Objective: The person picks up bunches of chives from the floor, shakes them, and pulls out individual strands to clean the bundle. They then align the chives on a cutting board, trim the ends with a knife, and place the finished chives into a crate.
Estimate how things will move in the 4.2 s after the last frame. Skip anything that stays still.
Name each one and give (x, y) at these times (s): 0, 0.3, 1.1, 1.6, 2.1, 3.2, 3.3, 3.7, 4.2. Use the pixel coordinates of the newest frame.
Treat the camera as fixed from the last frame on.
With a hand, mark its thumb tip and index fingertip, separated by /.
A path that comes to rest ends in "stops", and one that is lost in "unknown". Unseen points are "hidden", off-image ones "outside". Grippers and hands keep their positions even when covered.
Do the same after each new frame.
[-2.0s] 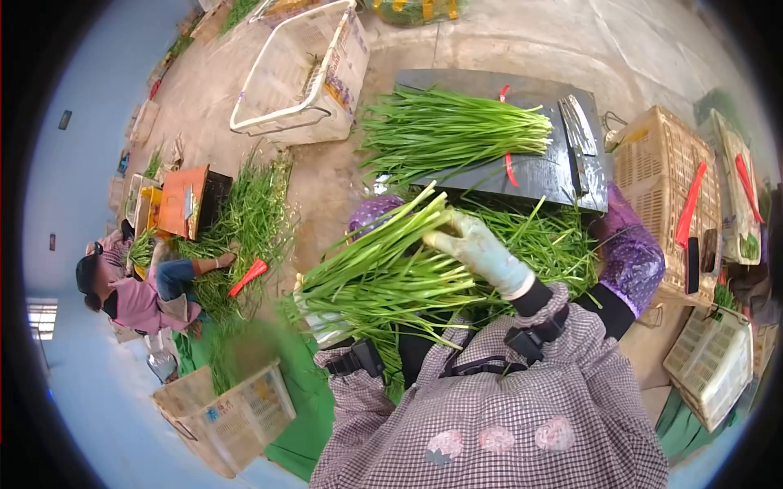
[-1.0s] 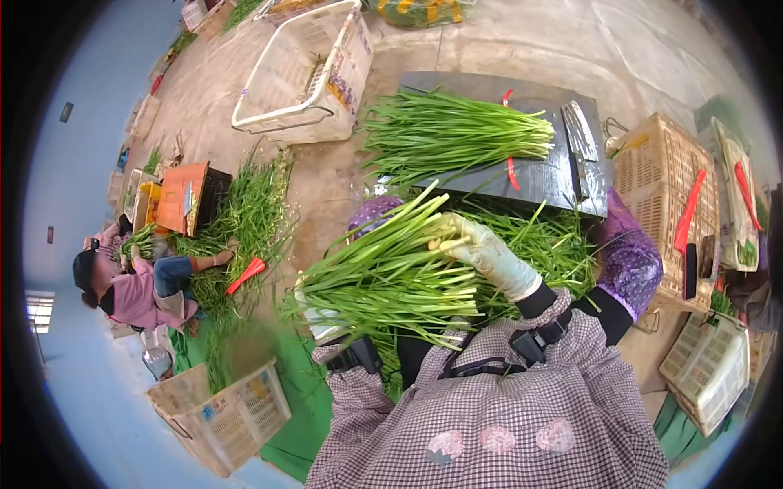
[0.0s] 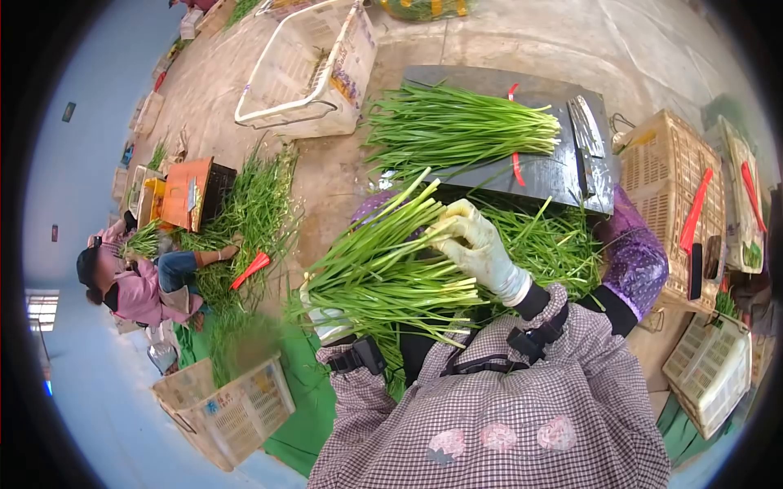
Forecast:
left hand: (324, 276)/(333, 270) (314, 278)/(328, 270) (308, 284)/(324, 272) (315, 282)/(326, 269) (304, 285)/(323, 266) (299, 282)/(317, 271) (297, 281)/(315, 272) (300, 280)/(314, 264) (294, 286)/(308, 269)
right hand: (433, 251)/(433, 237) (493, 213)/(488, 214) (423, 238)/(428, 228) (469, 237)/(461, 216) (520, 194)/(514, 205) (461, 266)/(458, 251) (474, 253)/(469, 245) (482, 274)/(477, 260) (527, 252)/(527, 255)

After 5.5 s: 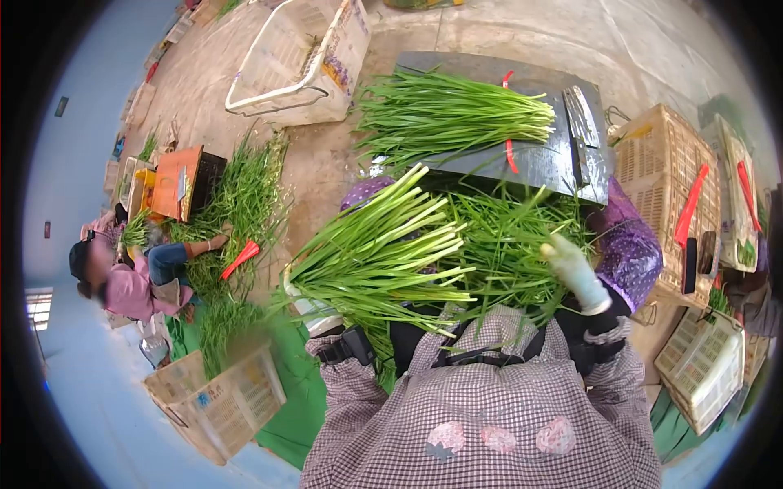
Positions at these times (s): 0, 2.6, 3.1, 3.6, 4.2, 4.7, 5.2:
bunch of green chives: (371, 257) (362, 234) (360, 235) (362, 235) (365, 232) (359, 239) (368, 235)
left hand: (289, 268)/(303, 256) (292, 268)/(300, 259) (282, 271)/(288, 258) (282, 268)/(288, 257) (281, 270)/(290, 258) (279, 271)/(290, 261) (297, 261)/(303, 259)
right hand: (544, 249)/(548, 246) (480, 290)/(473, 260) (482, 268)/(482, 263) (450, 296)/(457, 288) (551, 285)/(550, 283) (432, 288)/(432, 267) (475, 307)/(474, 285)

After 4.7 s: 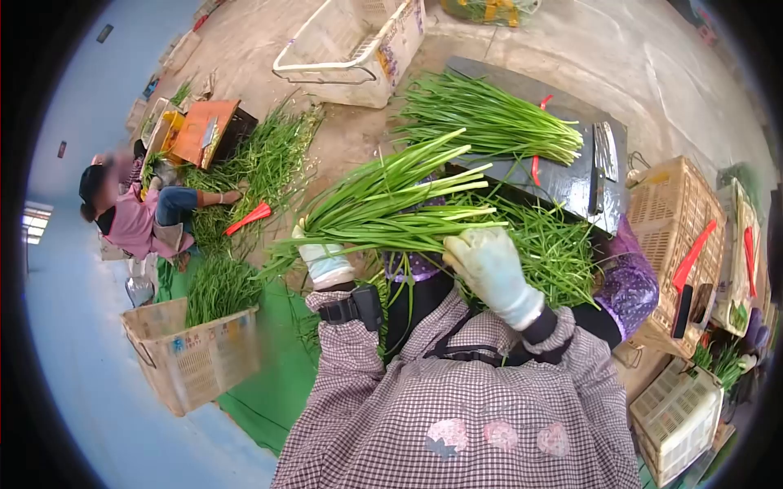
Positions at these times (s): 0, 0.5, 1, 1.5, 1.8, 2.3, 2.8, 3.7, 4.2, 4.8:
bunch of green chives: (389, 204) (394, 208) (392, 201) (400, 198) (401, 195) (393, 197) (402, 199) stops
left hand: (300, 220)/(315, 213) (319, 216)/(326, 216) (307, 208)/(312, 202) (318, 214)/(323, 207) (313, 215)/(319, 206) (310, 215)/(321, 205) (321, 217)/(331, 213) (343, 216)/(331, 207) (325, 217)/(333, 209) (328, 204)/(342, 196)
right hand: (449, 263)/(454, 243) (484, 291)/(487, 270) (459, 270)/(464, 268) (551, 269)/(542, 258) (571, 248)/(579, 234) (479, 238)/(474, 231) (523, 273)/(529, 254) (456, 254)/(458, 260) (483, 298)/(471, 314) (490, 228)/(477, 207)

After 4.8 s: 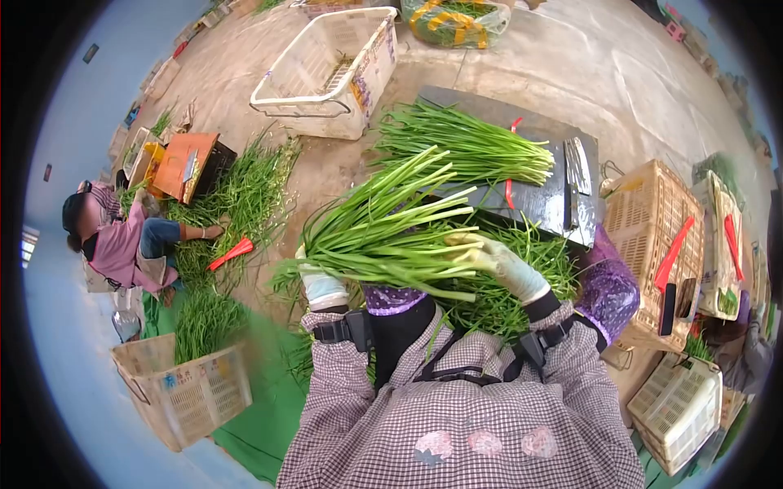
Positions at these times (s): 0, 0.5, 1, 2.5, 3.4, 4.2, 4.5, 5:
bunch of green chives: (383, 232) (380, 232) (379, 231) (381, 230) (377, 234) (374, 241) (379, 239) (366, 239)
left hand: (310, 242)/(322, 233) (316, 243)/(323, 234) (314, 247)/(324, 238) (315, 241)/(319, 236) (313, 239)/(318, 232) (309, 247)/(317, 241) (317, 248)/(318, 236) (304, 252)/(306, 243)
right hand: (466, 258)/(453, 238) (440, 263)/(433, 255) (465, 267)/(458, 269) (442, 246)/(438, 250) (475, 244)/(476, 240) (529, 265)/(534, 264) (474, 279)/(491, 258) (485, 277)/(495, 241)

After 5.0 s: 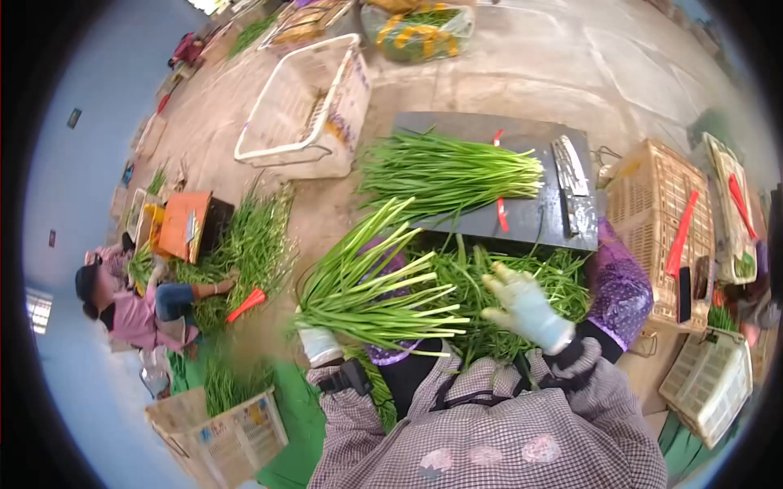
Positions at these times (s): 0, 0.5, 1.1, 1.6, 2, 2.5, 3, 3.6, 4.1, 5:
bunch of green chives: (367, 285) (365, 287) (352, 298) (344, 302) (392, 309) (415, 284) (417, 286) (452, 279) (562, 315) (673, 173)
left hand: (309, 308)/(310, 297) (307, 302)/(312, 293) (293, 304)/(291, 295) (257, 298)/(261, 288) (270, 232)/(283, 238) (337, 186)/(344, 200) (348, 189)/(356, 191) (389, 205)/(396, 206) (373, 218)/(372, 201) (440, 214)/(459, 213)
right hand: (485, 312)/(491, 274) (451, 250)/(464, 252) (478, 255)/(461, 259) (437, 247)/(432, 229) (462, 226)/(410, 256) (512, 273)/(453, 288) (478, 375)/(447, 357) (522, 351)/(498, 328) (641, 355)/(643, 333) (712, 269)/(707, 272)

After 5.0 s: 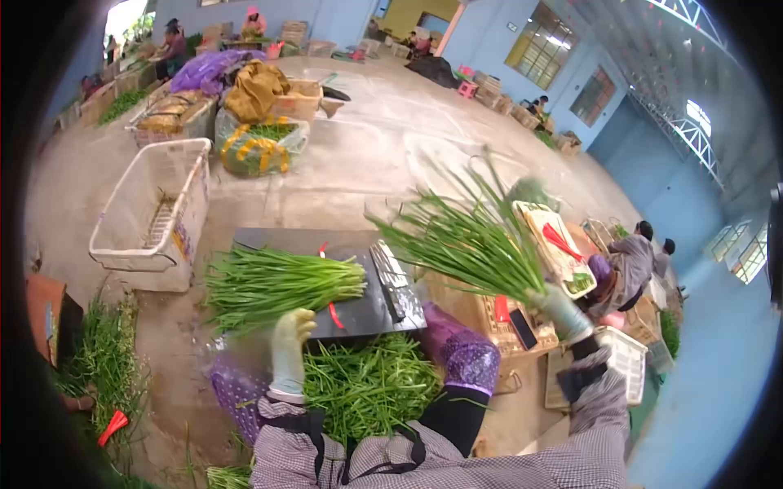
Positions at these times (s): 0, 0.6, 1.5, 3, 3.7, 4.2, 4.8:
bunch of green chives: (475, 242) (344, 318) (354, 319) (363, 320) stops
left hand: (291, 314)/(305, 312) (358, 372)/(371, 373) (379, 378)/(382, 375) (371, 372)/(372, 372) (363, 370)/(366, 375) (366, 371)/(368, 375) (362, 369)/(366, 382)
right hand: (527, 291)/(525, 296) (368, 373)/(367, 375) (375, 295)/(381, 298) (399, 348)/(394, 350) (527, 230)/(519, 230) (396, 293)/(392, 294) (420, 279)/(422, 270)

